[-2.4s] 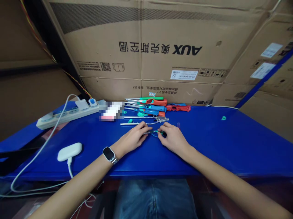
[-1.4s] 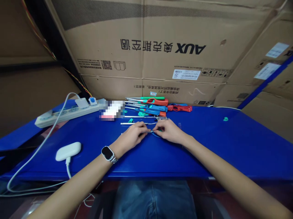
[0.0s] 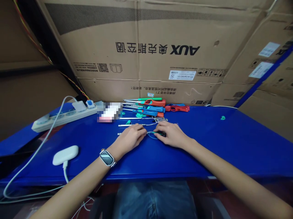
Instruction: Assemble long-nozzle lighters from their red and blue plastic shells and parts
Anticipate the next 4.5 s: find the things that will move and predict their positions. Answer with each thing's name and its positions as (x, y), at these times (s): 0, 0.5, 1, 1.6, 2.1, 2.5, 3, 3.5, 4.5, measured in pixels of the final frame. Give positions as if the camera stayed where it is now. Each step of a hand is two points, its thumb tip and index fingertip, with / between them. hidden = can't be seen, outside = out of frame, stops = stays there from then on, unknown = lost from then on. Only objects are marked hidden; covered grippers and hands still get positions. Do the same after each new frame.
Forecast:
blue plastic cover shell: (150, 113) (150, 113) (150, 113) (150, 113) (150, 113) (150, 113) (150, 113) (148, 113) (152, 127)
left hand: (146, 134)/(145, 137) (150, 134)/(150, 136) (147, 137)/(151, 136) (147, 137)/(149, 136) (145, 135)/(148, 136) (145, 134)/(149, 136) (142, 134)/(144, 133) (139, 131)/(143, 129) (144, 131)/(148, 125)
right hand: (155, 134)/(154, 134) (155, 135)/(154, 135) (156, 136)/(157, 135) (155, 136)/(158, 137) (168, 134)/(161, 132) (166, 134)/(163, 135) (161, 133)/(159, 135) (148, 117)/(148, 113) (161, 123)/(159, 125)

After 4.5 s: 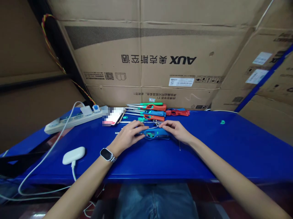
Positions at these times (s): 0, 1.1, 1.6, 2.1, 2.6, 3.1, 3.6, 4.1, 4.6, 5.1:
blue long-nozzle lighter body: (150, 136) (147, 135) (149, 135) (150, 136) (149, 136) (149, 136) (149, 135) (148, 133) (148, 121) (131, 119)
green lighter trigger: (151, 135) (151, 135) (152, 135) (152, 135) (151, 135) (151, 136) (151, 137) (148, 134) (146, 121) hidden
blue plastic cover shell: (153, 130) (151, 134) (153, 134) (154, 134) (154, 135) (153, 135) (154, 135) (153, 133) (150, 126) (130, 120)
left hand: (145, 134)/(150, 128) (134, 125)/(141, 124) (151, 141)/(148, 132) (152, 141)/(149, 133) (151, 141)/(148, 135) (152, 141)/(149, 135) (150, 140)/(150, 133) (145, 132)/(148, 128) (148, 110)/(150, 115) (136, 116)/(135, 120)
right hand: (162, 126)/(160, 128) (156, 137)/(155, 133) (156, 137)/(155, 134) (156, 137)/(156, 134) (156, 137)/(155, 133) (156, 138)/(155, 134) (156, 141)/(160, 138) (154, 136)/(157, 136) (150, 128)/(151, 133) (146, 119)/(145, 119)

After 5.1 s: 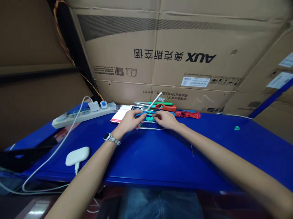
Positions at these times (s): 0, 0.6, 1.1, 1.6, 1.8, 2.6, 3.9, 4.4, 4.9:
blue long-nozzle lighter body: (141, 118) (145, 116) (153, 126) (152, 127) (157, 129) (158, 133) (162, 118) (164, 139) (153, 139)
blue plastic cover shell: (141, 119) (143, 118) (144, 126) (143, 126) (146, 128) (153, 132) (161, 121) (161, 137) (159, 137)
small green nozzle collar: hidden hidden (181, 116) (178, 116) (169, 122) (161, 132) (151, 111) (146, 121) (142, 131)
left hand: (147, 114)/(144, 119) (147, 117)/(147, 120) (154, 128)/(152, 129) (153, 128)/(151, 131) (158, 129)/(155, 133) (160, 137)/(164, 120) (147, 112)/(141, 125) (162, 130)/(151, 138) (174, 136)/(164, 139)
right hand: (156, 118)/(154, 119) (153, 114)/(154, 114) (181, 113)/(180, 116) (178, 116)/(179, 117) (170, 122)/(172, 120) (162, 136)/(164, 133) (168, 123)/(164, 128) (159, 142)/(157, 136) (182, 133)/(181, 130)

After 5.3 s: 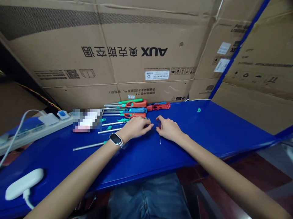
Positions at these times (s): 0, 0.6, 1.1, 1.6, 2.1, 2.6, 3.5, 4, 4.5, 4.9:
blue long-nozzle lighter body: (106, 142) (106, 142) (106, 142) (106, 142) (106, 142) (106, 142) (125, 137) stops
purple-handled screwdriver: (160, 131) (125, 114) (111, 116) (116, 116) (126, 114) (126, 114) (129, 115) (123, 118) stops
left hand: (152, 125)/(146, 130) (134, 125)/(134, 125) (119, 122)/(120, 123) (117, 121)/(119, 122) (128, 128)/(127, 128) (127, 128)/(127, 130) (137, 138)/(136, 132) (134, 137)/(132, 132) stops
right hand: (158, 127)/(156, 121) (128, 111)/(128, 104) (117, 116)/(123, 115) (122, 116)/(126, 115) (132, 111)/(137, 112) (131, 113)/(137, 112) (132, 113)/(137, 112) (128, 117)/(134, 115) (127, 118)/(133, 116) (127, 119)/(133, 117)

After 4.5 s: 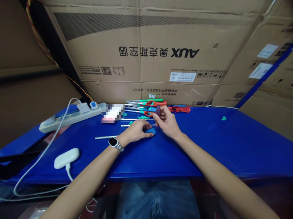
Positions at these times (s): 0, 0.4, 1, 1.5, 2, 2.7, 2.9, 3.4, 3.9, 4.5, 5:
blue long-nozzle lighter body: (147, 131) (147, 132) (137, 134) stops
blue plastic cover shell: (151, 131) (151, 131) (144, 132) stops
left hand: (154, 135)/(152, 130) (154, 135)/(152, 130) (153, 114)/(151, 114) (161, 106)/(156, 109) (159, 107)/(158, 109) (161, 109)/(159, 108) (160, 108)/(159, 110) stops

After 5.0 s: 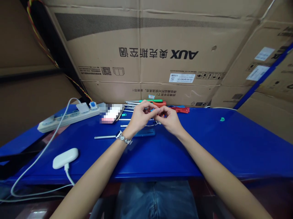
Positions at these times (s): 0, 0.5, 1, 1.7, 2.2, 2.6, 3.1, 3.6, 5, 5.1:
blue long-nozzle lighter body: (136, 134) (136, 134) (136, 134) (136, 134) (136, 134) (145, 132) stops
left hand: (160, 110)/(159, 111) (162, 110)/(159, 111) (160, 109)/(158, 107) (160, 110)/(158, 109) (156, 108)/(157, 108) (153, 135)/(154, 130) stops
right hand: (152, 116)/(159, 117) (151, 115)/(160, 117) (153, 115)/(157, 116) (152, 115)/(161, 116) (155, 115)/(151, 107) (154, 113)/(152, 109) (152, 108)/(163, 110) (153, 109)/(161, 112) stops

